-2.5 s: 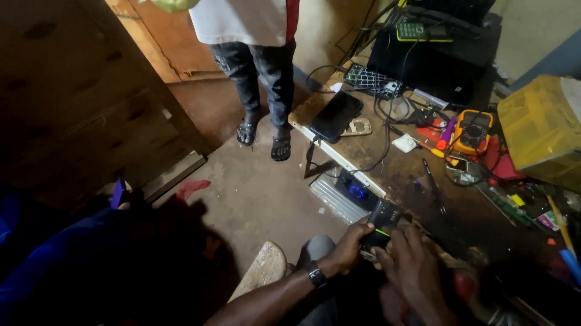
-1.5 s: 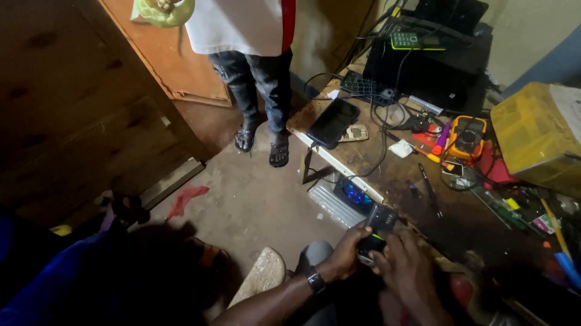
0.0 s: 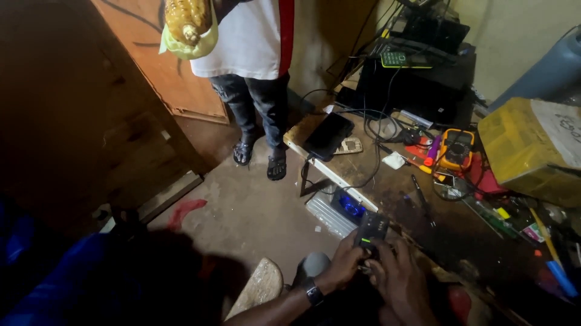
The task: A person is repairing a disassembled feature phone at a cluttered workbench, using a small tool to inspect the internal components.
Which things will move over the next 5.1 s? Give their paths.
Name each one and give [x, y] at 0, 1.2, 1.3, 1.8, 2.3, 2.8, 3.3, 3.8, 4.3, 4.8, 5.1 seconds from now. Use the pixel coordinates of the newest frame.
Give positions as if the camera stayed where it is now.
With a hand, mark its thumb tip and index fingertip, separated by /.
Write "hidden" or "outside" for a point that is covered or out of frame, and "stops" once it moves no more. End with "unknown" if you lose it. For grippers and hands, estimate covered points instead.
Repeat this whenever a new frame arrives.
left hand: [364, 252]/[373, 233] [370, 249]/[379, 237] [369, 247]/[374, 232] [358, 235]/[372, 225] [361, 238]/[377, 228] [368, 246]/[379, 233] [363, 242]/[376, 235] stops

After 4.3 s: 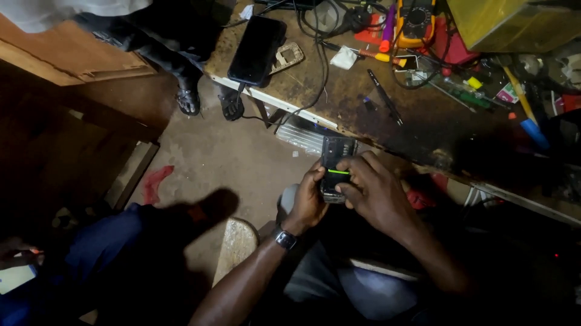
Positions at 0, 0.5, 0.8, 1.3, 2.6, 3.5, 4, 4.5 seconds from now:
black feature phone: [337, 169] [336, 170] [336, 169] [335, 169] [335, 163] [339, 162] [342, 176] [350, 178]
left hand: [325, 167]/[337, 153] [324, 168]/[336, 152] [325, 169]/[337, 155] [323, 168]/[335, 154] [335, 175]/[339, 156] [339, 169]/[344, 161] [339, 172]/[344, 159] [343, 181]/[344, 160]
right hand: [342, 185]/[338, 164] [340, 186]/[339, 171] [339, 189]/[339, 169] [337, 188]/[335, 175] [336, 184]/[336, 168] [335, 179]/[343, 162] [336, 182]/[343, 170] [348, 168]/[343, 166]

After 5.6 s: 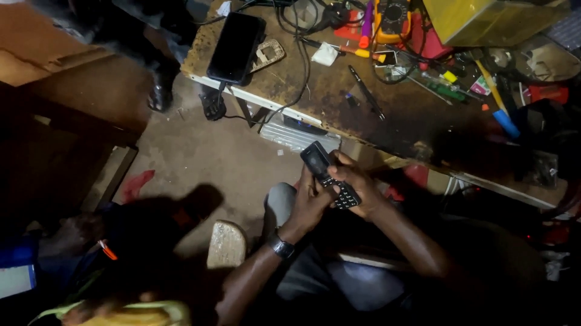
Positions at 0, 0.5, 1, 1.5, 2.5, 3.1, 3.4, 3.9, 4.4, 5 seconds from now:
black feature phone: [329, 175] [328, 175] [325, 171] [337, 165] [330, 181] [454, 139] [517, 132] [420, 215] [394, 194] [402, 172]
left hand: [339, 186]/[326, 155] [339, 186]/[327, 159] [333, 180]/[326, 152] [352, 175]/[340, 151] [333, 185]/[328, 153] [503, 169]/[483, 125] [550, 168]/[520, 109] [451, 232]/[413, 192] [413, 216]/[389, 184] [430, 196]/[406, 161]
right hand: [325, 166]/[321, 166] [323, 166]/[321, 166] [319, 165]/[321, 159] [334, 155]/[328, 145] [327, 164]/[326, 170] [459, 131]/[458, 112] [531, 136]/[526, 115] [422, 201]/[405, 183] [400, 173]/[378, 169] [409, 149]/[382, 142]

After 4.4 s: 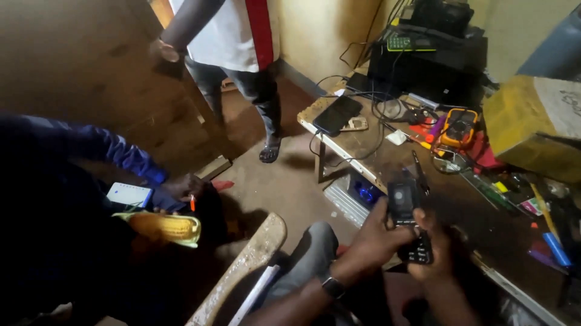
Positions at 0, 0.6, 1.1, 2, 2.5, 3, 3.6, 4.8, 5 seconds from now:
black feature phone: [409, 222] [421, 214] [431, 212] [431, 220] [427, 213] [425, 211] [420, 217] [407, 218] [392, 222]
left hand: [414, 232]/[406, 209] [429, 218]/[423, 200] [444, 222]/[431, 209] [439, 225]/[424, 211] [435, 226]/[425, 206] [434, 223]/[421, 207] [425, 229]/[418, 209] [416, 228]/[409, 208] [401, 231]/[394, 210]
right hand: [418, 212]/[405, 208] [433, 204]/[416, 197] [443, 204]/[423, 196] [414, 247]/[442, 223] [427, 225]/[425, 225] [440, 195]/[422, 217] [439, 204]/[413, 204] [401, 212]/[394, 196] [392, 210]/[384, 210]

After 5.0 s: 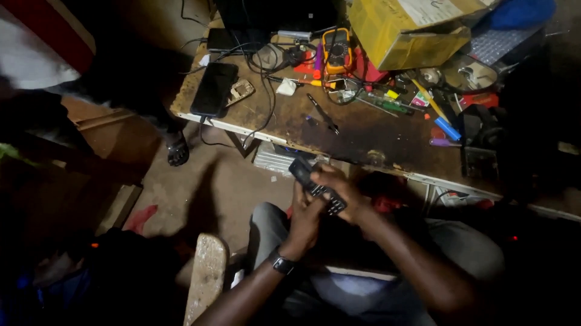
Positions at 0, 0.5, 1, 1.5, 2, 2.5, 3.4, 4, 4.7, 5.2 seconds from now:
black feature phone: [317, 186] [301, 193] [297, 193] [288, 189] [281, 187] [279, 186] [283, 188] stops
left hand: [328, 190]/[313, 172] [314, 200]/[302, 183] [306, 198]/[292, 180] [298, 193]/[283, 179] [291, 193]/[278, 177] [290, 191]/[278, 177] [291, 190]/[279, 175] [300, 194]/[287, 179] stops
right hand: [311, 174]/[305, 176] [289, 186]/[291, 188] [296, 187]/[289, 186] [289, 184]/[277, 176] [281, 182]/[268, 174] [280, 180]/[269, 174] [285, 177]/[271, 173] [290, 181]/[277, 174] stops

